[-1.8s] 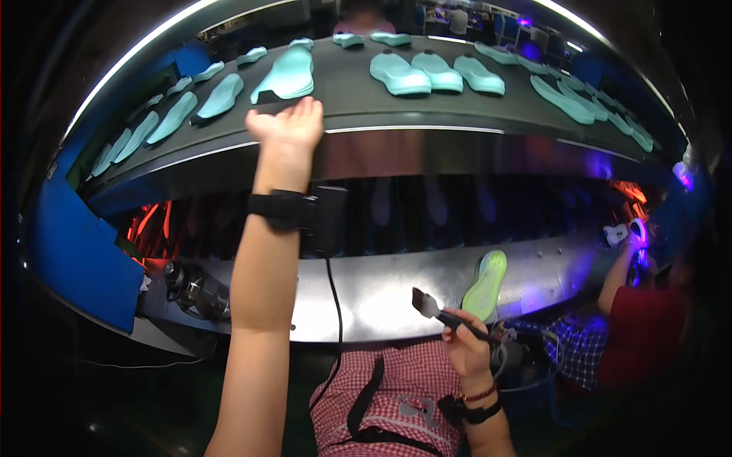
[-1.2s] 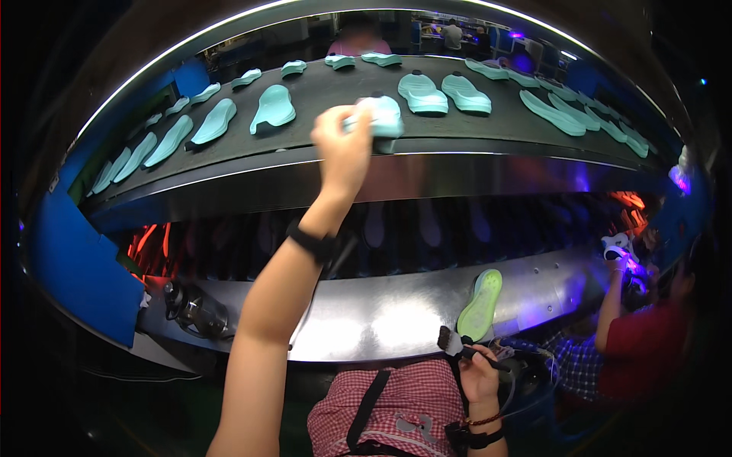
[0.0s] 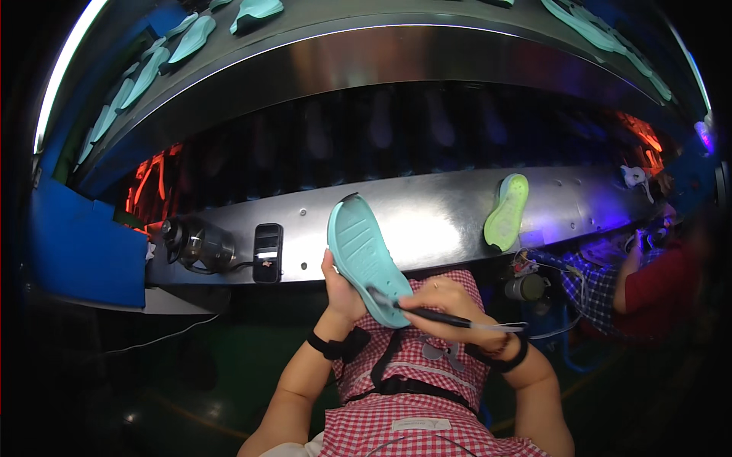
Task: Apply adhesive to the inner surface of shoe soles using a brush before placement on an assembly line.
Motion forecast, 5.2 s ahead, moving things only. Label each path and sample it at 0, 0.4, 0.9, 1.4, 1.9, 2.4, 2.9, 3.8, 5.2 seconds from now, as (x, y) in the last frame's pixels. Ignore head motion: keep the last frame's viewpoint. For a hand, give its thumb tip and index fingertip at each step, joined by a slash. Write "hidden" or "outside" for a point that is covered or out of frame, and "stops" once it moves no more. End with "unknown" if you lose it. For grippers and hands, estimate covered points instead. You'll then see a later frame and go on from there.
black-handled glue brush: (428, 313) (424, 299) (437, 299) (446, 306) (445, 318) (464, 343) (462, 321) (444, 330) (448, 303)
turquoise shoe sole: (368, 260) (391, 281) (356, 254) (340, 253) (435, 252) (424, 298) (401, 285) (369, 284) (353, 246)
left hand: (326, 250)/(372, 238) (342, 256)/(397, 247) (297, 259)/(353, 226) (275, 257)/(341, 217) (375, 270)/(408, 259) (396, 287)/(418, 288) (347, 279)/(383, 275) (308, 263)/(373, 243) (290, 245)/(362, 216)
right hand: (413, 315)/(405, 302) (412, 309)/(403, 295) (429, 312)/(421, 295) (444, 320)/(436, 303) (445, 341)/(435, 325) (466, 353)/(454, 350) (463, 335)/(457, 325) (439, 338)/(432, 325) (451, 310)/(443, 295)

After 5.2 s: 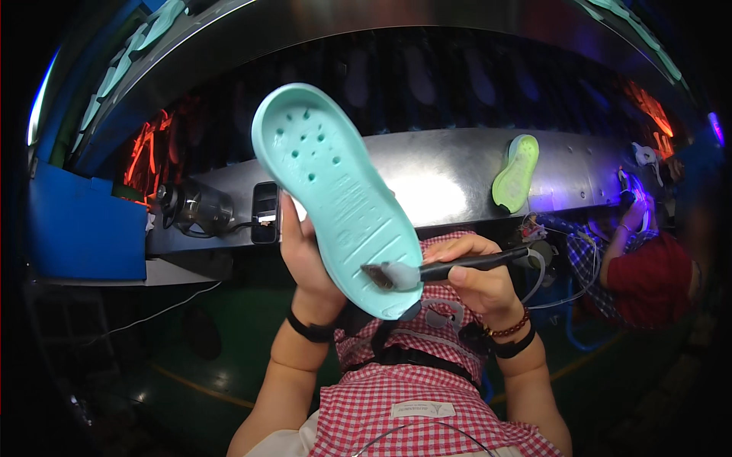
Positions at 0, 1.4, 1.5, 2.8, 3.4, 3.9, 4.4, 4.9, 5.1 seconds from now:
black-handled glue brush: (446, 268) (462, 295) (461, 297) (457, 246) (451, 248) (511, 218) (509, 213) (529, 228) (534, 213)
turquoise shoe sole: (339, 201) (435, 240) (435, 243) (417, 207) (402, 197) outside outside stops
left hand: (269, 203)/(351, 169) (394, 226)/(418, 233) (396, 230)/(419, 237) (373, 216)/(407, 209) (360, 206)/(392, 199) outside outside outside outside
right hand: (449, 277)/(440, 259) (466, 305)/(448, 299) (466, 308)/(448, 303) (451, 250)/(446, 236) (450, 248)/(442, 232) (525, 221)/(515, 208) (520, 215)/(510, 203) (537, 226)/(528, 217) (539, 215)/(532, 203)

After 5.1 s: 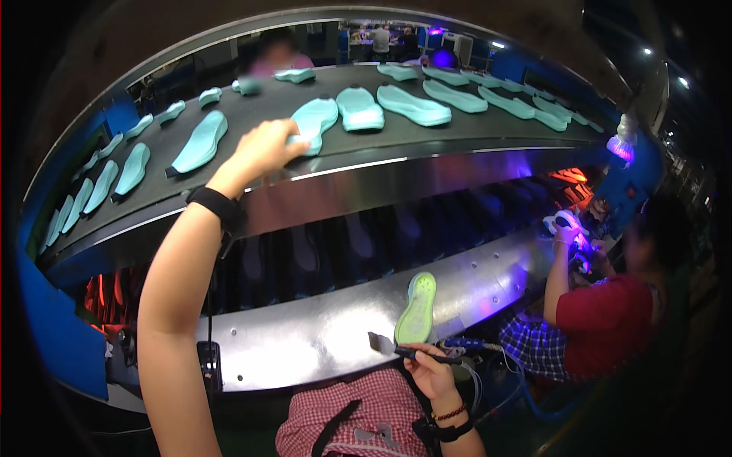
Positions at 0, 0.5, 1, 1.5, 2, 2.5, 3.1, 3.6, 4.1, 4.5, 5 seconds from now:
black-handled glue brush: (413, 353) (422, 341) (339, 356) (347, 417) (328, 399) (338, 400) (334, 427) (343, 431) (352, 408) (337, 414) (343, 444)
turquoise shoe sole: (312, 123) (274, 251) (323, 385) (301, 379) (304, 379) (261, 361) (311, 348) (340, 395) (318, 393) (305, 383) (286, 383)
turquoise shoe sole: (359, 109) (348, 123) (348, 123) hidden hidden hidden hidden hidden hidden hidden hidden
left hand: (308, 150)/(292, 145) (228, 318)/(262, 298) (272, 370)/(318, 365) (256, 366)/(299, 363) (247, 370)/(292, 358) (202, 369)/(243, 338) (255, 382)/(294, 369) (291, 396)/(322, 396) (244, 392)/(281, 390) (237, 365)/(289, 357) (224, 374)/(270, 357)
right hand: (418, 354)/(410, 345) (425, 343)/(423, 332) (334, 360)/(330, 350) (340, 424)/(331, 414) (324, 407)/(317, 394) (336, 419)/(327, 406) (333, 434)/(319, 422) (355, 440)/(336, 434) (358, 422)/(347, 414) (341, 422)/(331, 409) (339, 442)/(326, 434)

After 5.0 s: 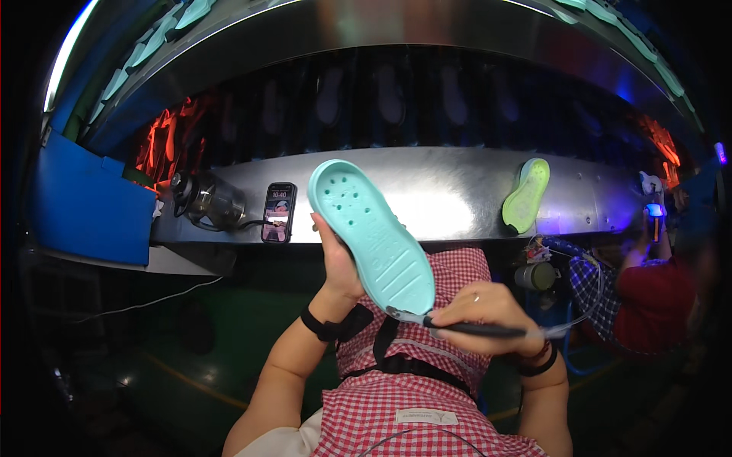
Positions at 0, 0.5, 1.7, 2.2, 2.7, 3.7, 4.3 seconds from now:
black-handled glue brush: (453, 326) (440, 296) (451, 293) (457, 316) (484, 322) (454, 273) (465, 227)
turquoise shoe sole: (373, 239) (368, 230) (394, 172) (429, 194) (439, 264) (438, 232) (422, 233)
left hand: (311, 214)/(378, 198) (293, 213)/(371, 184) (333, 215)/(394, 193) (363, 208)/(401, 198) (410, 248)/(426, 256) (391, 235)/(417, 231) (393, 240)/(418, 238)
right hand: (446, 322)/(439, 309) (438, 309)/(431, 292) (442, 303)/(436, 284) (450, 334)/(443, 321) (477, 317)/(459, 317) (449, 276)/(442, 261) (456, 233)/(463, 210)

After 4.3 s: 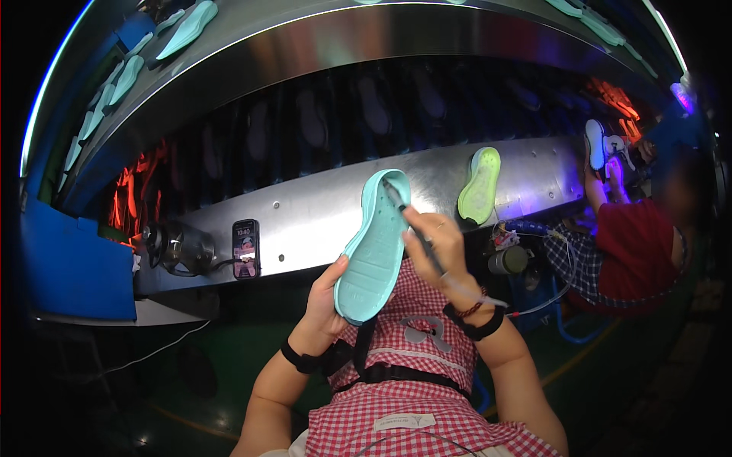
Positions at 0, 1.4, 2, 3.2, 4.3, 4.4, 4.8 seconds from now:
black-handled glue brush: (416, 231) (419, 281) (481, 231) (498, 222) (409, 279) (423, 290) (422, 263)
turquoise shoe sole: (373, 246) (354, 212) outside outside outside outside hidden
turquoise shoe sole: hidden outside outside (339, 13) (359, 248) (359, 252) (369, 253)
left hand: (348, 258)/(375, 250) (298, 226)/(335, 215) outside (326, 57)/(331, 47) (315, 240)/(357, 225) (318, 241)/(366, 231) (319, 237)/(373, 221)
right hand: (408, 239)/(410, 216) (448, 270)/(416, 267) (480, 238)/(480, 221) (503, 226)/(501, 211) (400, 285)/(391, 273) (416, 301)/(404, 289) (410, 277)/(400, 264)

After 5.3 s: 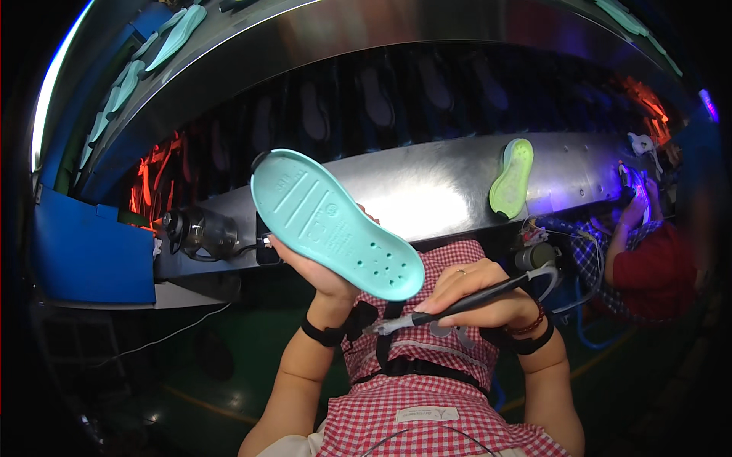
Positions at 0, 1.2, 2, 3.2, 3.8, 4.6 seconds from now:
black-handled glue brush: (446, 310) (453, 317) (475, 319) (450, 285) (430, 290) (441, 336)
turquoise shoe sole: (333, 225) (425, 267) (353, 244) (327, 234) (356, 200) (395, 190)
left hand: (269, 238)/(338, 192) (390, 254)/(422, 251) (282, 222)/(342, 212) (249, 237)/(322, 186) (297, 247)/(361, 205) (331, 213)/(375, 202)
right hand: (442, 326)/(429, 310) (464, 327)/(447, 321) (470, 329)/(465, 311) (441, 314)/(429, 294) (431, 294)/(421, 280) (434, 339)/(423, 329)

